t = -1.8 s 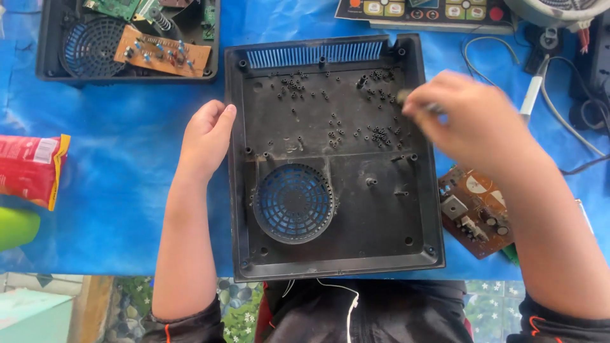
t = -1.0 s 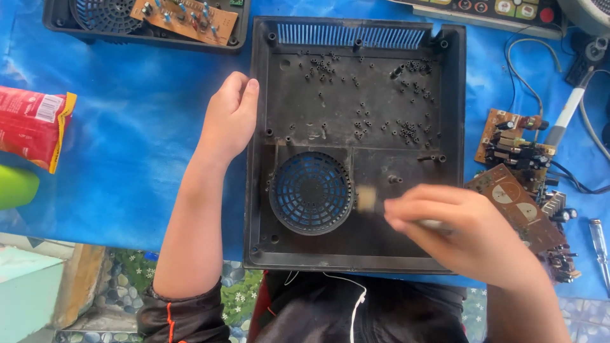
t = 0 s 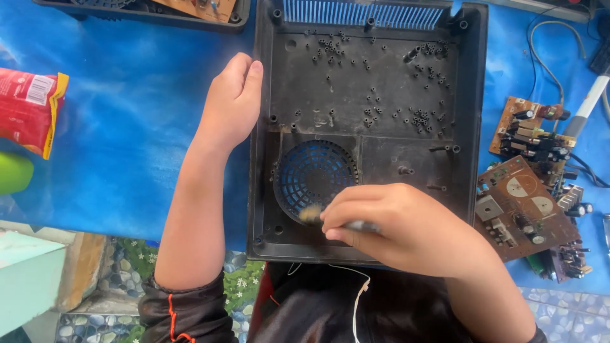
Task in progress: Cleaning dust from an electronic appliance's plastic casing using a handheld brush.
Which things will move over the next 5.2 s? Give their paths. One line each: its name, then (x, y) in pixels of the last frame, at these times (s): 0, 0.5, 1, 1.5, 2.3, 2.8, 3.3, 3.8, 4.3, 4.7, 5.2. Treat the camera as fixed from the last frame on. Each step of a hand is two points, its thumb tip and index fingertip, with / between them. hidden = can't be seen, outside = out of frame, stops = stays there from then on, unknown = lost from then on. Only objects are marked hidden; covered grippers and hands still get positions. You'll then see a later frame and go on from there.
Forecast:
paintbrush with dark handle: (341, 221) (316, 218) (371, 186) (357, 229) (305, 202) (305, 204) (363, 204) (342, 207) (359, 229) (470, 247) (458, 271)
right hand: (332, 226)/(333, 227) (311, 225)/(305, 223) (355, 209)/(352, 206) (341, 230)/(346, 226) (294, 211)/(292, 207) (300, 225)/(298, 222) (343, 222)/(343, 216) (328, 201)/(319, 192) (344, 231)/(321, 210) (460, 236)/(449, 238) (459, 265)/(443, 263)

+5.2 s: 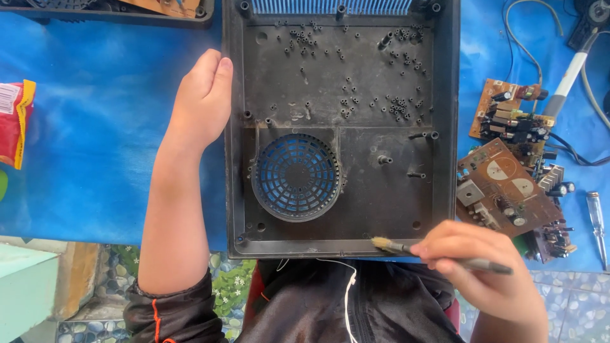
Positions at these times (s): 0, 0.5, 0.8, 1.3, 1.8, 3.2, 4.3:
paintbrush with dark handle: (441, 256) (464, 231) (441, 237) (454, 234) (460, 226) (520, 54) (420, 106)
right hand: (442, 250)/(427, 250) (464, 230)/(444, 230) (443, 238)/(428, 246) (458, 248)/(436, 249) (460, 212)/(448, 224) (489, 42)/(467, 50) (407, 91)/(398, 94)

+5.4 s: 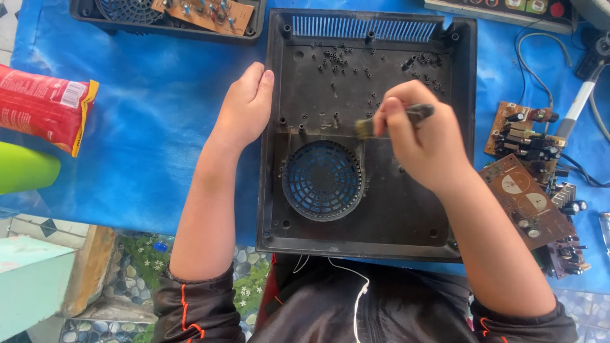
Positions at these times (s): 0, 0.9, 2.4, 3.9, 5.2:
paintbrush with dark handle: (395, 120) (391, 85) (396, 0) (475, 78) (571, 298)
left hand: (269, 72)/(259, 94) (268, 73)/(264, 93) (268, 73)/(262, 95) (267, 74)/(269, 90) (415, 277)/(389, 267)
right hand: (386, 105)/(377, 115) (379, 73)/(371, 97) outside (470, 69)/(465, 70) (591, 272)/(575, 272)

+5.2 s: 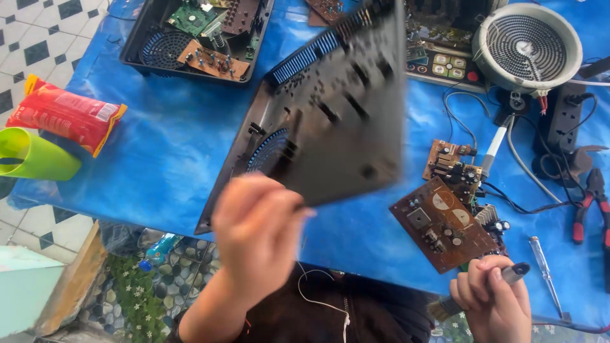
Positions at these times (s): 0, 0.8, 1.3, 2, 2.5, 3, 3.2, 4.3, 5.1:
black plastic appliance casing: (315, 129) (289, 154) (329, 174) (328, 169) (324, 155) stops
paintbrush with dark handle: (478, 292) (459, 278) (434, 276) (446, 219) (394, 140) (376, 122) (359, 116) (331, 93) (282, 146)
left hand: (304, 209)/(292, 208) (240, 225)/(248, 211) (257, 226)/(269, 210) (276, 239)/(290, 256) (288, 229)/(271, 187) (258, 203)/(264, 193) (254, 200)/(264, 193) (264, 95)/(277, 83) (260, 90)/(274, 83)
right hand: (492, 268)/(479, 267) (472, 254)/(463, 253) (427, 249)/(414, 249) (473, 207)/(437, 210) (403, 152)/(392, 142) (382, 131)/(372, 125) (363, 117)/(352, 113) (324, 81)/(316, 93) (276, 141)/(276, 152)

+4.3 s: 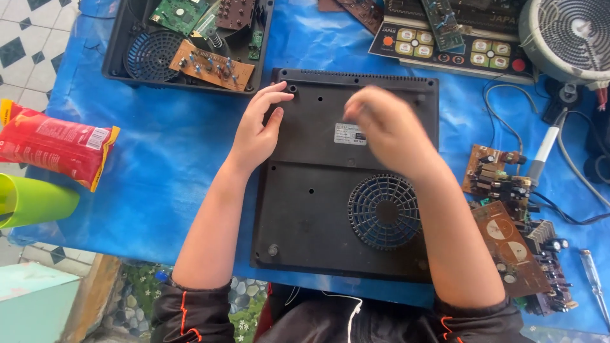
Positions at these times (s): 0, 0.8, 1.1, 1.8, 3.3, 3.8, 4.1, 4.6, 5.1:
paintbrush with dark handle: (367, 114) (314, 189) (283, 235) (371, 246) (446, 275) (464, 283) (413, 239) (424, 242) (425, 240)
left hand: (279, 109)/(293, 95) (274, 103)/(290, 94) (274, 103)/(290, 95) (271, 114)/(280, 96) (284, 131)/(292, 117) (180, 292)/(182, 290) (239, 278)/(231, 273) (261, 278)/(261, 264) (271, 269)/(267, 257)
right hand: (358, 101)/(348, 113) (307, 185)/(307, 194) (275, 247)/(284, 250) (366, 250)/(359, 253) (459, 284)/(440, 268) (499, 302)/(470, 278) (433, 273)/(410, 259) (452, 263)/(422, 252) (454, 263)/(424, 252)

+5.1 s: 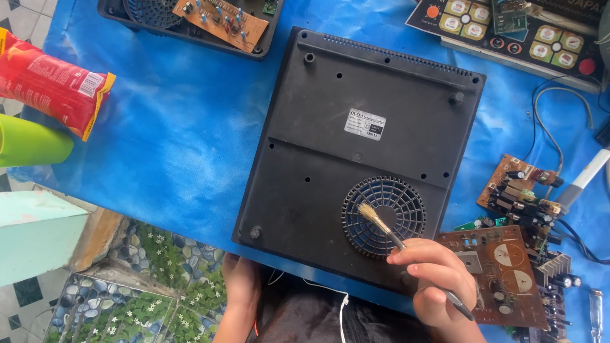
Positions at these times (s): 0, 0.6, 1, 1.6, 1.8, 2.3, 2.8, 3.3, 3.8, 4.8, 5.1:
paintbrush with dark handle: (415, 260) (413, 260) (414, 262) (415, 263) (414, 263) (413, 264) (415, 266) (415, 261) (417, 260) (290, 203) (261, 212)
dark smartphone: hidden hidden (229, 256) (243, 259) (244, 259) (244, 260) (233, 255) hidden hidden hidden hidden
left hand: (256, 246)/(254, 232) (218, 248)/(232, 238) (205, 243)/(229, 232) (227, 244)/(233, 239) (228, 242)/(236, 238) (228, 244)/(235, 239) (207, 243)/(223, 235) (199, 235)/(218, 223) (178, 243)/(188, 234) (296, 236)/(246, 190) (290, 233)/(247, 191)
right hand: (439, 294)/(411, 271) (441, 294)/(414, 270) (442, 297)/(414, 271) (444, 295)/(418, 272) (443, 296)/(418, 272) (443, 297)/(419, 272) (444, 297)/(418, 274) (446, 293)/(419, 271) (448, 290)/(421, 268) (286, 229)/(276, 219) (258, 236)/(254, 228)

